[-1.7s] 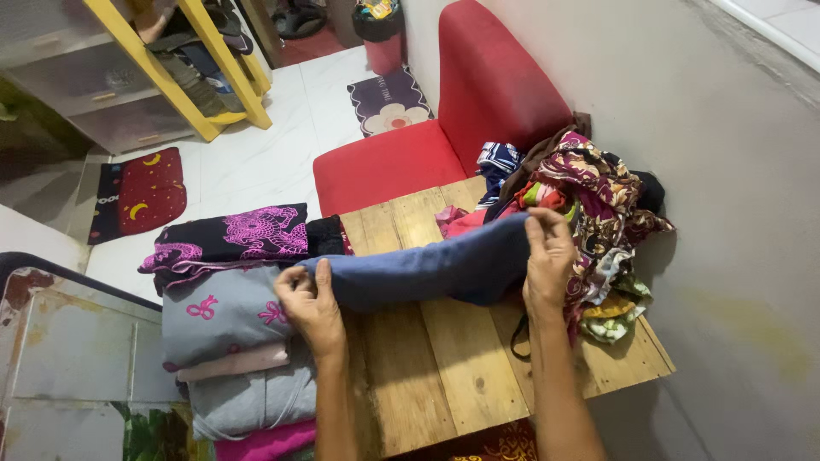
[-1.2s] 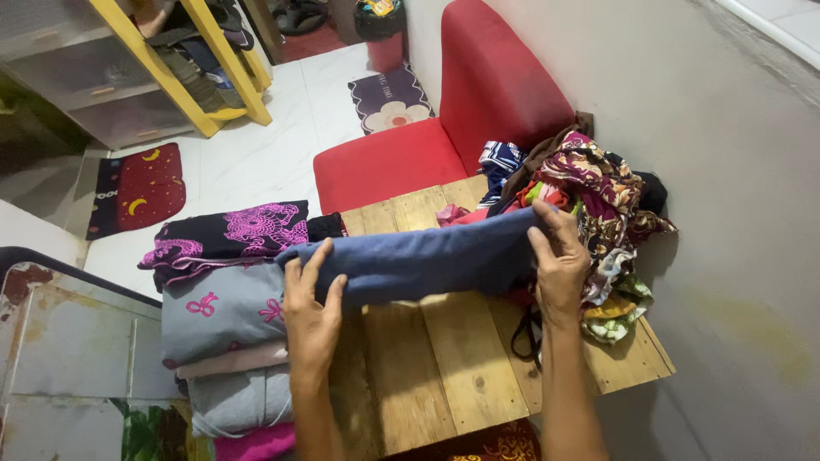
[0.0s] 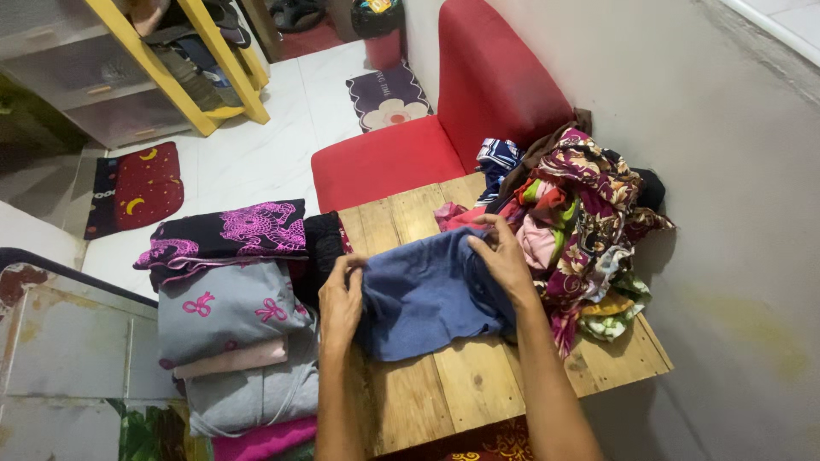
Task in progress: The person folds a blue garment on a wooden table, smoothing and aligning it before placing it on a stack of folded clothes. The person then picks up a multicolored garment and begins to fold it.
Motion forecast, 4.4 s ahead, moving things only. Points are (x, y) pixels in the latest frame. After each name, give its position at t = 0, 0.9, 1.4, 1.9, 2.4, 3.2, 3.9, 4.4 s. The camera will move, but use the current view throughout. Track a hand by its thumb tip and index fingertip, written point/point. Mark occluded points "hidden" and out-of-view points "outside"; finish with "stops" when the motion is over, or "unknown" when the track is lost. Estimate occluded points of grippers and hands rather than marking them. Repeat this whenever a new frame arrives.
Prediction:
blue garment: (429, 292) (424, 315) (438, 320) (408, 283) (413, 274) (422, 271) (425, 262) (430, 279)
left hand: (358, 267)/(360, 260) (411, 283)/(421, 278) (416, 291)/(417, 291) (371, 257)/(372, 241) (367, 261)/(374, 237) (375, 267)/(386, 249) (413, 267)/(412, 238) (405, 273)/(398, 228)
right hand: (468, 241)/(477, 222) (429, 278)/(418, 255) (429, 294)/(426, 280) (432, 295)/(433, 284) (443, 257)/(451, 247) (453, 244)/(462, 217) (430, 246)/(440, 233) (417, 269)/(433, 221)

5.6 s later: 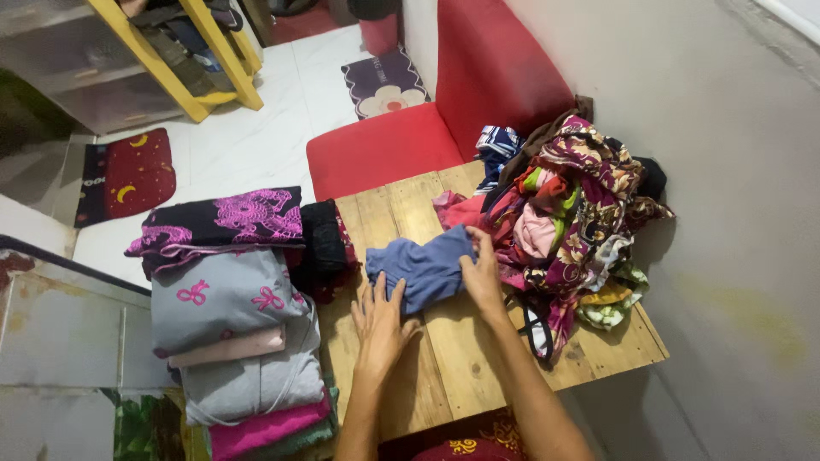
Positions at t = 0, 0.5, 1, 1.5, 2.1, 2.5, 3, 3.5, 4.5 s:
left hand: (414, 323)/(402, 280) (391, 276)/(377, 255) (409, 297)/(395, 304) (403, 296)/(392, 296) (413, 306)/(395, 287) (403, 322)/(411, 303) (424, 303)/(412, 301) (411, 286)/(399, 280) (448, 281)/(429, 254)
right hand: (465, 256)/(470, 227) (463, 260)/(476, 231) (465, 262)/(463, 246) (465, 261)/(463, 245) (466, 261)/(464, 246) (466, 261)/(464, 245) (458, 266)/(454, 250) (459, 265)/(455, 250) (474, 262)/(472, 243)

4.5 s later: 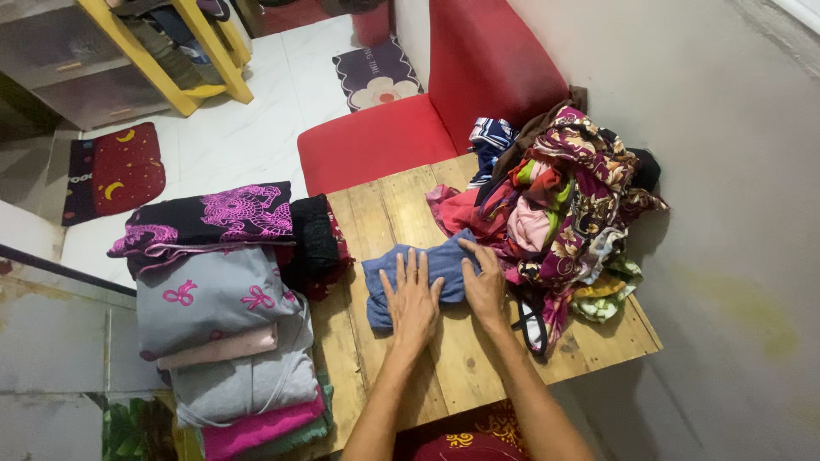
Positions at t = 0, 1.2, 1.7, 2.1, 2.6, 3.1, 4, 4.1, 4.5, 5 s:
left hand: (440, 279)/(421, 251) (386, 271)/(379, 251) (411, 274)/(397, 251) (408, 275)/(391, 252) (404, 277)/(390, 253) (404, 281)/(389, 254) (402, 279)/(379, 259) (402, 281)/(402, 265) (402, 280)/(396, 262) (397, 285)/(394, 268)
right hand: (466, 259)/(463, 240) (403, 280)/(397, 261) (386, 301)/(384, 265) (385, 300)/(384, 262) (388, 300)/(389, 259) (414, 280)/(417, 250) (420, 261)/(424, 240) (425, 259)/(426, 234) (425, 259)/(424, 238) (421, 272)/(417, 260)

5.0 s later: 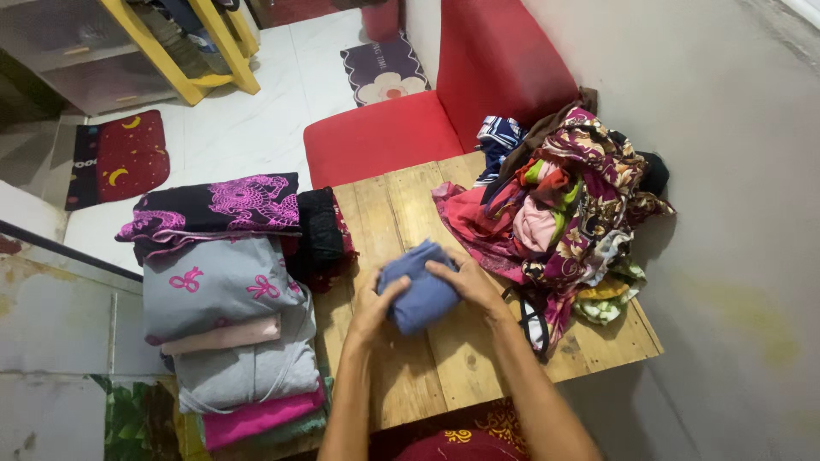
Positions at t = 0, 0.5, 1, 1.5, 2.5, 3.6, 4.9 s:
blue garment: (418, 287) (411, 280) (410, 259) (413, 272) (391, 249) (363, 206) (365, 210)
left hand: (403, 281)/(400, 265) (397, 280)/(383, 255) (389, 276)/(379, 262) (406, 297)/(372, 247) (391, 268)/(381, 237) (403, 243)/(387, 217) (409, 295)/(410, 284)
right hand: (428, 269)/(423, 258) (423, 264)/(424, 246) (424, 257)/(426, 242) (434, 249)/(423, 243) (418, 264)/(428, 238) (425, 272)/(423, 261) (493, 242)/(484, 252)

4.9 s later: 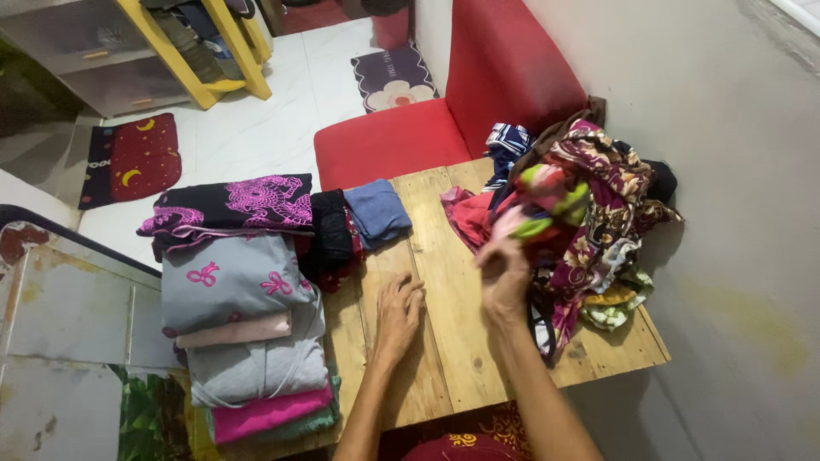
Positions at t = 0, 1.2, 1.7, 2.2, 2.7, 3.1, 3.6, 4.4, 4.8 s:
multicolored garment with pink lining: (541, 209) (438, 272) (421, 286) (398, 286) (414, 272) (433, 281) (430, 295) (423, 297) (431, 286)
left hand: (418, 294)/(419, 283) (415, 333)/(420, 335) (374, 275)/(382, 267) (370, 272)/(370, 259) (441, 315)/(433, 286) (409, 281)/(417, 269) (396, 263)/(378, 245) (382, 263)/(379, 248) (379, 271)/(369, 247)
right hand: (502, 243)/(493, 253) (464, 255)/(445, 251) (464, 257)/(443, 245) (449, 264)/(451, 263) (441, 261)/(435, 249) (467, 244)/(438, 250) (450, 265)/(436, 276) (433, 287)/(437, 264) (460, 238)/(447, 238)

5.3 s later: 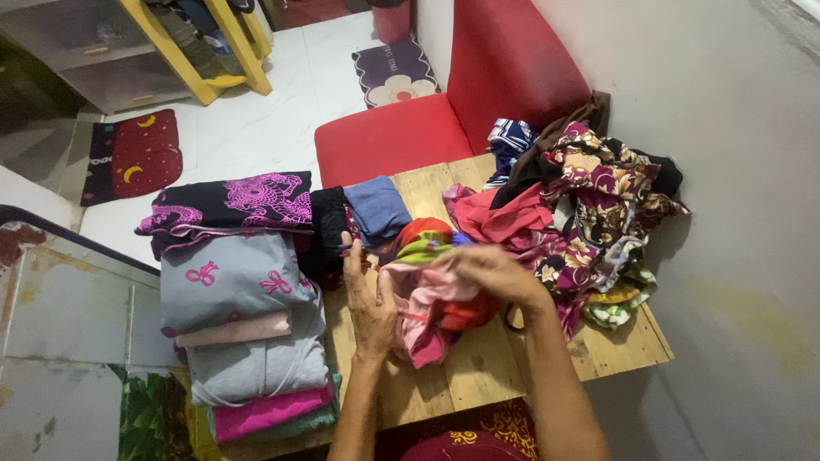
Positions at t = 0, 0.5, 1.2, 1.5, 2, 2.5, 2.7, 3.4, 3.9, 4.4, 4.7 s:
multicolored garment with pink lining: (433, 289) (432, 282) (442, 262) (430, 255) (424, 270) (425, 280) (425, 283) (436, 293) (436, 295) (439, 286) (443, 270)
left hand: (383, 272)/(354, 240) (377, 281)/(365, 251) (408, 292)/(400, 282) (350, 271)/(344, 265) (319, 289)/(321, 230) (399, 270)/(378, 225) (402, 263)/(388, 232) (399, 267)/(402, 288) (406, 283)/(405, 273) (400, 273)/(386, 274) (366, 276)/(358, 266)
right hand: (458, 261)/(443, 263) (436, 277)/(426, 267) (478, 217)/(472, 205) (494, 216)/(494, 202) (493, 221)/(486, 211) (438, 281)/(432, 260) (423, 290)/(417, 274) (443, 277)/(437, 268) (433, 280)/(437, 282) (468, 242)/(460, 235) (513, 206)/(510, 195)

